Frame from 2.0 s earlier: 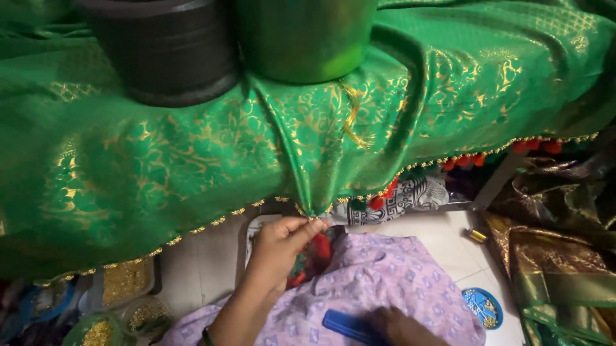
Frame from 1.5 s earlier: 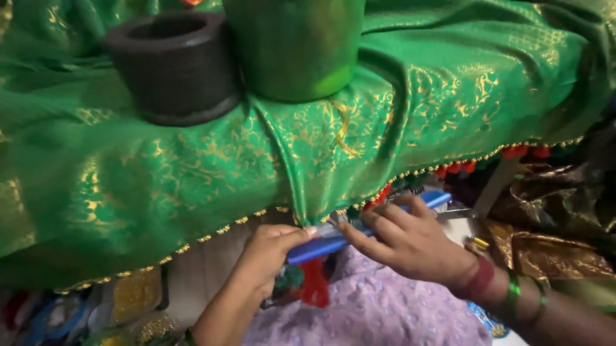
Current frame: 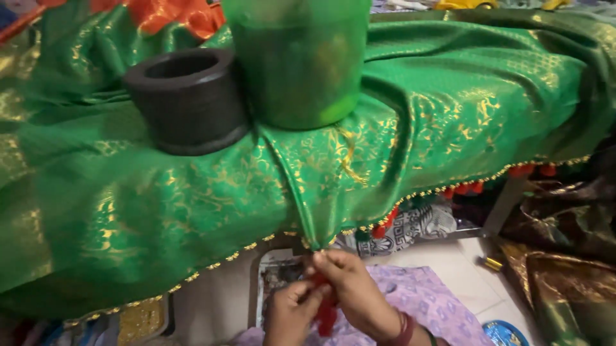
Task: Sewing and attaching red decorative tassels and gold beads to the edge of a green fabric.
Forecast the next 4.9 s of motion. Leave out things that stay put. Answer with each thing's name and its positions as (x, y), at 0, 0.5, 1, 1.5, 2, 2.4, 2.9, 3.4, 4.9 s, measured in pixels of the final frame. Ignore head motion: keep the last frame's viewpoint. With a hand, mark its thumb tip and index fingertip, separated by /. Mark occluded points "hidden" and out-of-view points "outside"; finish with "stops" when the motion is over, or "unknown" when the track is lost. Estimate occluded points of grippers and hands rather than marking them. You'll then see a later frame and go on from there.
red thread tassel: (325, 303) (335, 292) (322, 286) (335, 297) (317, 275) (332, 278) (323, 277) stops
left hand: (321, 284)/(322, 281) (331, 260)/(339, 263) (319, 276)/(326, 274) (324, 258)/(338, 258) (323, 253)/(326, 253) (330, 253)/(334, 256) (329, 253)/(332, 257) (326, 254)/(333, 255) (319, 253)/(332, 256)
right hand: (319, 259)/(311, 270) (337, 278)/(331, 288) (319, 256)/(310, 263) (336, 266)/(327, 279) (351, 191)/(346, 191) (368, 257)/(360, 245) (368, 192)/(361, 182) (356, 298)/(356, 295) (364, 291)/(360, 280)

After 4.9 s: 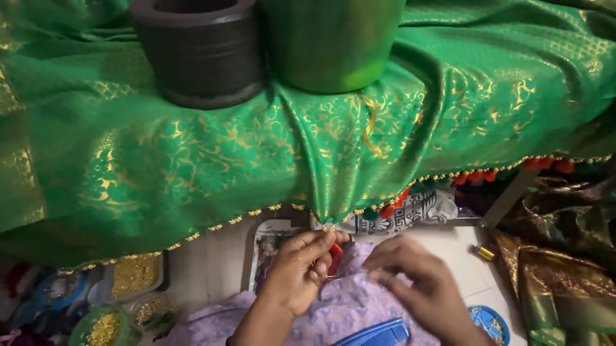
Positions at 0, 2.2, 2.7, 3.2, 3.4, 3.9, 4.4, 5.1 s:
red thread tassel: (334, 259) (335, 262) (324, 257) (313, 277) (312, 274) (307, 263) (315, 270) (312, 270)
gold thread strand: (332, 277) (335, 281) (320, 272) (309, 226) (314, 226) (325, 227) (335, 228) hidden
left hand: (328, 235)/(340, 239) (330, 238)/(342, 240) (321, 237)/(331, 240) (323, 249)/(324, 248) (317, 246)/(318, 240) (314, 245)/(309, 242) (316, 246)/(318, 243) (302, 259)/(300, 242)

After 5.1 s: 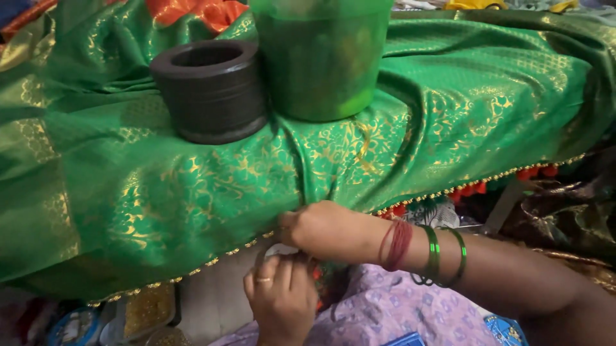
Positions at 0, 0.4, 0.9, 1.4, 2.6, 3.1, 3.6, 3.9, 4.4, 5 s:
red thread tassel: (316, 279) (320, 280) (329, 283) (323, 276) (340, 271) (333, 277) (337, 282) (341, 275) (330, 274) (335, 274)
gold thread strand: hidden hidden (338, 249) hidden (324, 251) (326, 251) (328, 251) stops
left hand: (305, 269)/(302, 253) (314, 257)/(307, 250) (318, 264)/(319, 258) (311, 261)/(308, 261) (320, 260)/(317, 258) (329, 263)/(328, 260) (332, 263)/(332, 254) (322, 259)/(320, 255) (324, 261)/(326, 258) (328, 263)/(325, 259)
right hand: (300, 245)/(292, 241) (308, 244)/(289, 235) (366, 265)/(353, 259) (308, 247)/(310, 240) (335, 254)/(337, 256) (336, 250)/(340, 246) (352, 257)/(345, 244) (346, 267)/(329, 242) (344, 259)/(342, 249) (347, 249)/(347, 242)

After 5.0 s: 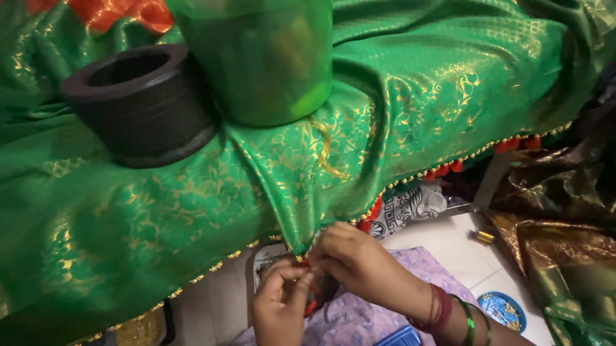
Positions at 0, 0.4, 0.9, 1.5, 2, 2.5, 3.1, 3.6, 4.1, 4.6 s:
red thread tassel: (312, 293) (320, 288) (308, 277) (309, 287) (309, 284) (314, 286) (308, 294) (307, 284) (312, 292) (319, 291)
left hand: (308, 278)/(304, 274) (306, 279)/(304, 276) (315, 283)/(309, 275) (290, 275)/(291, 257) (284, 261)/(280, 266) (309, 269)/(308, 266) (295, 267)/(294, 265) (301, 272)/(297, 271) (305, 277)/(302, 276) (306, 278)/(300, 270)
right hand: (319, 268)/(317, 261) (319, 273)/(315, 264) (318, 257)/(320, 250) (318, 275)/(316, 270) (332, 275)/(313, 273) (330, 281)/(320, 271) (305, 275)/(292, 258) (326, 273)/(312, 260) (322, 275)/(300, 259) (324, 273)/(310, 261)

